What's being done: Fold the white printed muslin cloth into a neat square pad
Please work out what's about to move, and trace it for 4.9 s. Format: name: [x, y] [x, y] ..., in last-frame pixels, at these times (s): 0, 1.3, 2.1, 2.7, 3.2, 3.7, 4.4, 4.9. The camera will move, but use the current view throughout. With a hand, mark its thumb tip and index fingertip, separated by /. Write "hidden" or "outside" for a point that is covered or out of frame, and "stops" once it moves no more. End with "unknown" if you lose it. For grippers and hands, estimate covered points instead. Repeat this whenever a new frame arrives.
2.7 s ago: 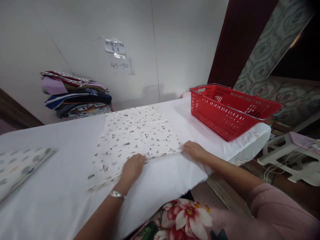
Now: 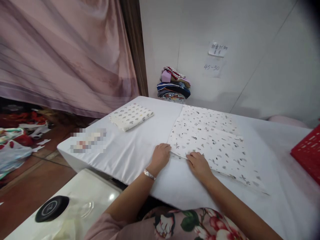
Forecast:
white printed muslin cloth: [210, 139] [213, 137] [211, 136] [209, 135] [207, 135] [206, 138] [205, 138] [202, 138]
left hand: [169, 152]/[173, 149] [169, 151]/[167, 152] [168, 147]/[167, 146] [165, 148]/[165, 145] [164, 148]/[164, 145] [162, 147]/[161, 144] [163, 142]/[162, 142] unknown
right hand: [188, 160]/[186, 158] [175, 149]/[172, 148] [172, 152]/[170, 151] [171, 150]/[167, 148] [181, 156]/[178, 157] [243, 184]/[238, 179] [253, 181]/[255, 172] [252, 174]/[254, 170]

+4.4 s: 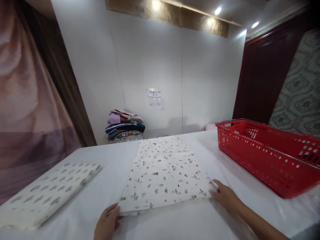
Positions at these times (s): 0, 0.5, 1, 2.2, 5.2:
white printed muslin cloth: [166, 170] [165, 171] [166, 171] [169, 178] [158, 135]
right hand: [213, 190]/[212, 180] [210, 184]/[211, 178] [212, 187]/[213, 179] [182, 222]/[175, 201] [205, 131]/[203, 129]

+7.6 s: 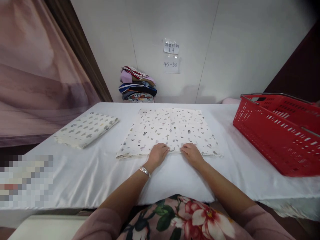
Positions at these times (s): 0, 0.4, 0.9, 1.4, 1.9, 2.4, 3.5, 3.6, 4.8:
right hand: [182, 151]/[179, 151] [181, 151]/[178, 151] [181, 150]/[179, 150] [182, 149]/[179, 151] [181, 151]/[178, 150] [180, 149]/[177, 149] [179, 150]/[176, 149] [179, 151]/[175, 149] [173, 153]/[169, 152]

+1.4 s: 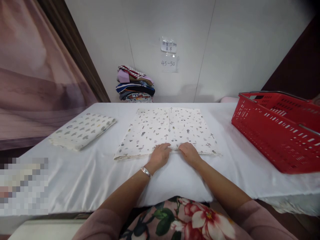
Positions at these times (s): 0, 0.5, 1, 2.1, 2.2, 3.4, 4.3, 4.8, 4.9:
left hand: [168, 152]/[171, 152] [170, 150]/[171, 151] [170, 151]/[171, 150] [167, 152]/[171, 153] [168, 152]/[171, 152] [168, 154]/[169, 155] [118, 161]/[117, 159] [111, 157]/[116, 154] [112, 157]/[117, 155]
right hand: [181, 149]/[178, 151] [180, 151]/[177, 150] [179, 149]/[176, 149] [179, 150]/[175, 148] [179, 151]/[174, 149] [172, 153]/[168, 152] [170, 156]/[168, 155] [169, 157]/[166, 157] [169, 157]/[165, 157]

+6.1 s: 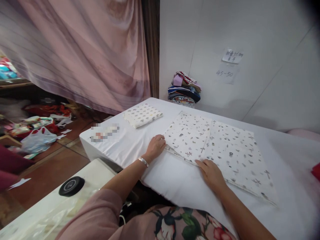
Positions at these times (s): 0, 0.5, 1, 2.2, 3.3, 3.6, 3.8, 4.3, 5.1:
left hand: [166, 144]/[166, 146] [178, 154]/[180, 153] [187, 158]/[188, 161] [176, 153]/[179, 152] [158, 144]/[161, 143] [157, 141]/[160, 142] [157, 143]/[161, 144] [157, 145]/[161, 145] [155, 145]/[156, 145]
right hand: [203, 167]/[196, 162] [202, 166]/[197, 161] [201, 165]/[197, 161] [196, 163]/[190, 159] stops

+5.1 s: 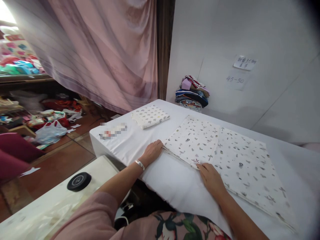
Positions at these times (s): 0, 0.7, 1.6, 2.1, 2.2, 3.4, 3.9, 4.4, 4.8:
left hand: [161, 148]/[162, 148] [159, 147]/[160, 147] [174, 150]/[174, 151] [174, 150]/[176, 150] [174, 150]/[176, 150] [173, 153]/[174, 154] [173, 152]/[173, 155] [176, 157]/[177, 155] [175, 153]/[175, 154]
right hand: [202, 171]/[196, 166] [202, 171]/[196, 165] [199, 170]/[194, 162] [184, 158]/[183, 158] [183, 158]/[183, 158] [185, 161]/[180, 155] [188, 160]/[182, 155] [186, 159]/[185, 160] [185, 161]/[185, 160]

